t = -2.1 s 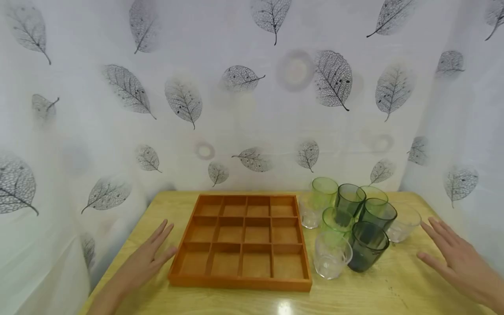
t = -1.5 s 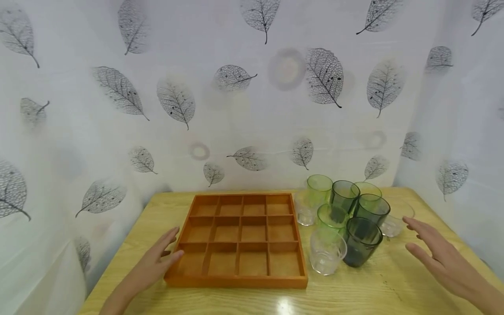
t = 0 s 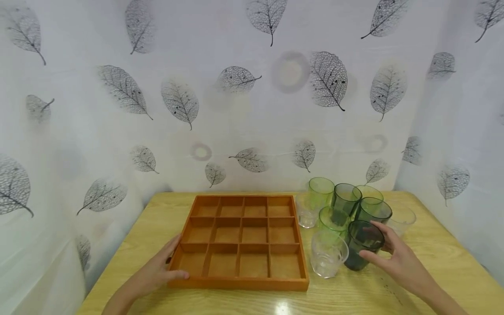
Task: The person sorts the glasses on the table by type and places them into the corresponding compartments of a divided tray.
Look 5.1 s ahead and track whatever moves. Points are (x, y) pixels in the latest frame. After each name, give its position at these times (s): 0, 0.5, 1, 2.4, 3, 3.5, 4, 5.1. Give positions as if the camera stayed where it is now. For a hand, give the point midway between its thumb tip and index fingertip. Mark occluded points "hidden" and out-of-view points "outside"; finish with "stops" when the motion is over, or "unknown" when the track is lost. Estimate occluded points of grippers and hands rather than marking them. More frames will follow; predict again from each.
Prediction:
dark gray glass: (364, 245) (363, 245) (378, 243) (294, 198) (255, 192) (237, 187) (232, 194) (230, 198)
right hand: (365, 237) (366, 237) (381, 231) (294, 181) (255, 177) (237, 175) (231, 184) (253, 181)

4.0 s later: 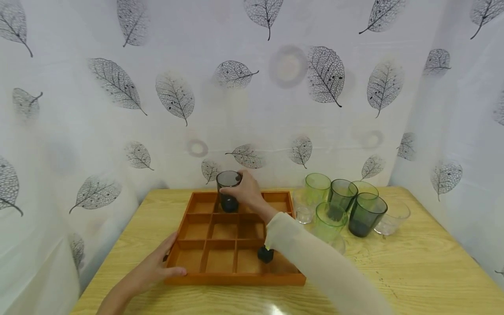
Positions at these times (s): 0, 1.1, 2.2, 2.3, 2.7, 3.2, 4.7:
right hand: (228, 181) (251, 178) (327, 187) (336, 187) (366, 188) (383, 195) (370, 204)

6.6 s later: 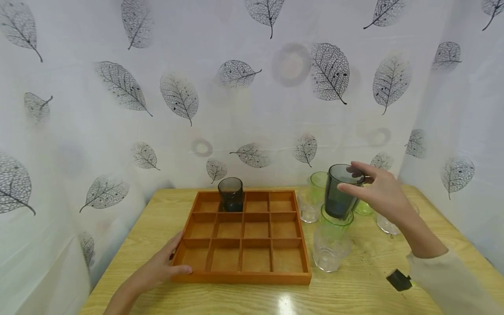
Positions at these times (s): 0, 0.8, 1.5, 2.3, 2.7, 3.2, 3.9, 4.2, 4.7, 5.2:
dark gray glass: (343, 191) (292, 187) (267, 186) (260, 188) (258, 194) stops
right hand: (345, 174) (291, 172) (265, 170) (258, 174) (256, 182) (271, 176) (295, 175) (311, 174) (349, 171) (366, 177)

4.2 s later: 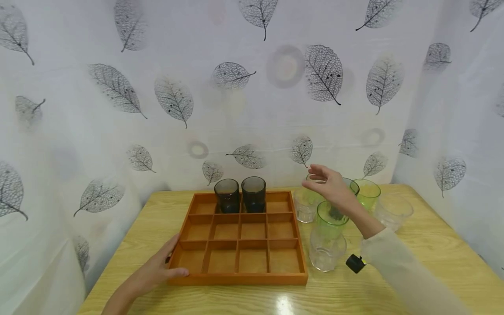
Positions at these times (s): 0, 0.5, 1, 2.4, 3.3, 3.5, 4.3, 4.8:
dark gray glass: (345, 197) (345, 197) (345, 197) (341, 198) (344, 196) (347, 192) (339, 175) (310, 172)
right hand: (306, 174) (344, 171) (361, 176) (345, 188) (350, 185) (352, 181) (344, 160) (312, 157)

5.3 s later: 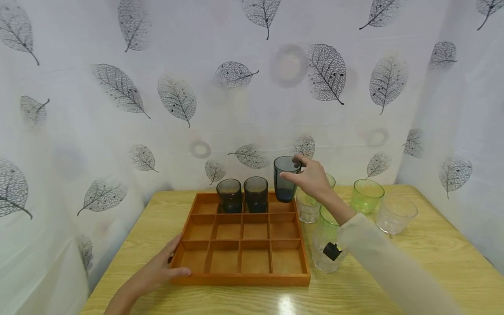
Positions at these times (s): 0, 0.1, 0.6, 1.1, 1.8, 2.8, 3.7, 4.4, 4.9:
dark gray glass: (287, 179) (285, 179) (281, 188) (281, 191) stops
right hand: (286, 165) (285, 165) (282, 175) (281, 180) (289, 178) (327, 187) (355, 199) (350, 212) (343, 214)

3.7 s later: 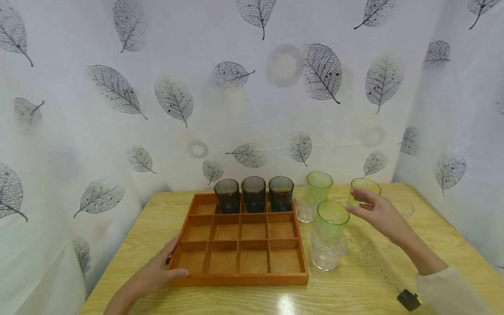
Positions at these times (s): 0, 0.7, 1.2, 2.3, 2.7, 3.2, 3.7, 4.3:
green glass: (331, 221) (331, 221) (331, 221) (328, 221) (338, 215) (343, 204) (330, 197) (293, 198)
right hand: (351, 198) (346, 211) (340, 212) (336, 213) (346, 207) (354, 196) (339, 188) (300, 189)

